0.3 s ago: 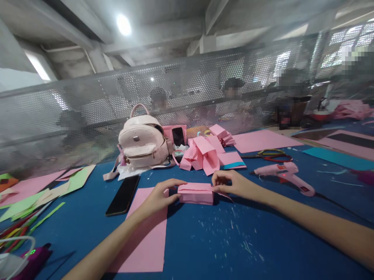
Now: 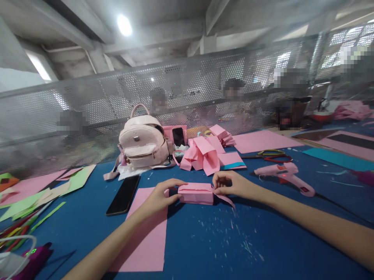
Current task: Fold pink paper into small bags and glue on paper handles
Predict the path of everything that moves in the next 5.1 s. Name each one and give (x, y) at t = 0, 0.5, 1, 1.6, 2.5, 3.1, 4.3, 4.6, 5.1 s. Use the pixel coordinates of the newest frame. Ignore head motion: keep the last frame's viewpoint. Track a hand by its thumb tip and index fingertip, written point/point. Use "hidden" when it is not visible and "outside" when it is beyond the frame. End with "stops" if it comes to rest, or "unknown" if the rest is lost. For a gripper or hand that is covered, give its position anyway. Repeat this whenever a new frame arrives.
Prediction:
left hand: (182, 194)/(189, 186) (183, 193)/(189, 185) (182, 193)/(189, 187) (183, 193)/(190, 186) (185, 199)/(192, 184) (188, 198)/(192, 183) (187, 198)/(192, 184) (188, 199)/(193, 185) (189, 200)/(193, 183)
right hand: (213, 192)/(217, 189) (217, 190)/(217, 184) (217, 182)/(211, 176) (219, 178)/(214, 176) (214, 184)/(213, 184) (214, 190)/(212, 184) (219, 179)/(214, 170) (218, 181)/(213, 174) (218, 187)/(211, 174)

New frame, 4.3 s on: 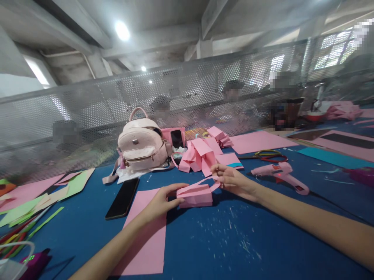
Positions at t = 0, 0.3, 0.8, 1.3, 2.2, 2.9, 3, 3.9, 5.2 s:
pink paper bag with strip handle: (196, 197) (196, 196) (197, 196) (196, 198) (196, 202) (188, 196) (188, 195) (194, 200) (188, 198)
left hand: (185, 199)/(190, 185) (186, 200)/(191, 186) (188, 201)/(191, 184) (186, 194)/(188, 177) (200, 206)/(197, 206) (200, 219)/(208, 216) (199, 215)/(206, 213) (189, 196)/(189, 192) (194, 202)/(192, 194)
right hand: (216, 179)/(211, 171) (215, 182)/(211, 175) (215, 187)/(208, 175) (215, 189)/(208, 180) (205, 203)/(209, 196) (206, 198)/(209, 195) (206, 198)/(208, 194) (207, 192)/(208, 187) (197, 199)/(193, 198)

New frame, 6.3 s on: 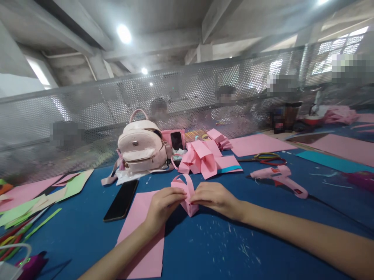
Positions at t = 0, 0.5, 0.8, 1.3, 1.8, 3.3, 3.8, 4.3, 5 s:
left hand: (184, 199)/(188, 199) (185, 199)/(189, 200) (185, 198)/(189, 200) (184, 197)/(188, 199) (185, 197)/(192, 199) (183, 201)/(185, 187) (182, 203)/(183, 186) (181, 201)/(182, 183) (176, 186)/(182, 192)
right hand: (196, 203)/(189, 202) (193, 200)/(191, 198) (194, 196)/(196, 200) (194, 196)/(195, 197) (194, 196)/(198, 198) (208, 195)/(203, 196) (208, 198)/(203, 198) (207, 197)/(203, 196) (206, 188)/(204, 190)

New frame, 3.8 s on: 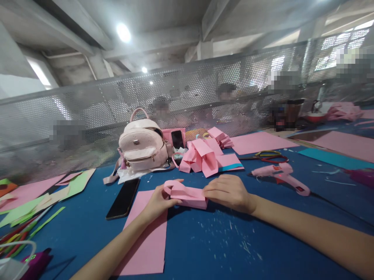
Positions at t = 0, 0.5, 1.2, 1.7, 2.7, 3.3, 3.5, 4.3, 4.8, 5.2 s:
pink paper bag with strip handle: (189, 198) (189, 195) (192, 201) (190, 212) (190, 227) (192, 217) stops
left hand: (183, 201)/(184, 184) (182, 199)/(183, 181) (177, 184)/(184, 190) (184, 192)/(191, 204) (191, 200)/(190, 212) (192, 199)/(198, 204) (192, 203)/(199, 205) (193, 205)/(191, 207) (187, 201)/(193, 201) (185, 201)/(195, 201)
right hand: (210, 196)/(205, 196) (209, 195)/(204, 194) (207, 186)/(205, 188) (205, 194)/(204, 195) (199, 204)/(199, 204) (199, 205)/(198, 199) (201, 212)/(198, 201) (200, 211)/(199, 204) (204, 200)/(203, 202) (204, 201)/(205, 204)

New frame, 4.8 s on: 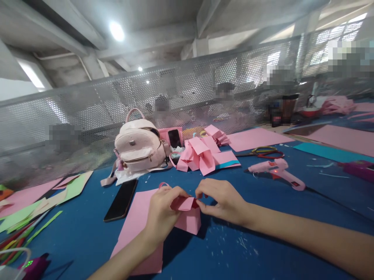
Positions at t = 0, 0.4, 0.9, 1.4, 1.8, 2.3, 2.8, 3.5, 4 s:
left hand: (183, 199)/(189, 200) (182, 200)/(191, 199) (186, 198)/(191, 201) (187, 201)/(196, 204) (186, 201)/(196, 201) (195, 226)/(194, 229) (198, 244)/(192, 245) (197, 236)/(193, 247) (185, 201)/(188, 202)
right hand: (200, 198)/(199, 201) (200, 199)/(201, 202) (195, 199)/(198, 203) (195, 199)/(196, 202) (201, 202)/(200, 204) (207, 206)/(203, 206) (208, 216)/(211, 218) (207, 209)/(202, 211) (197, 205)/(196, 209)

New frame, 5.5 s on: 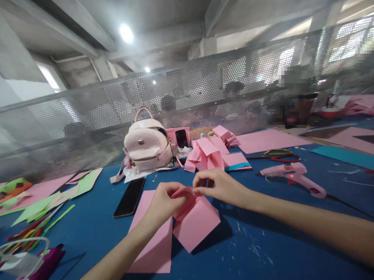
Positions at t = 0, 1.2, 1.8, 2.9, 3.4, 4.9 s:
left hand: (185, 197)/(191, 199) (185, 197)/(191, 198) (181, 201)/(179, 206) (181, 200)/(187, 204) (187, 195)/(185, 204) unknown
right hand: (194, 191)/(195, 192) (189, 193)/(191, 186) (193, 194)/(193, 193) (193, 192)/(193, 189) (194, 193)/(199, 196) (299, 180)/(306, 183)

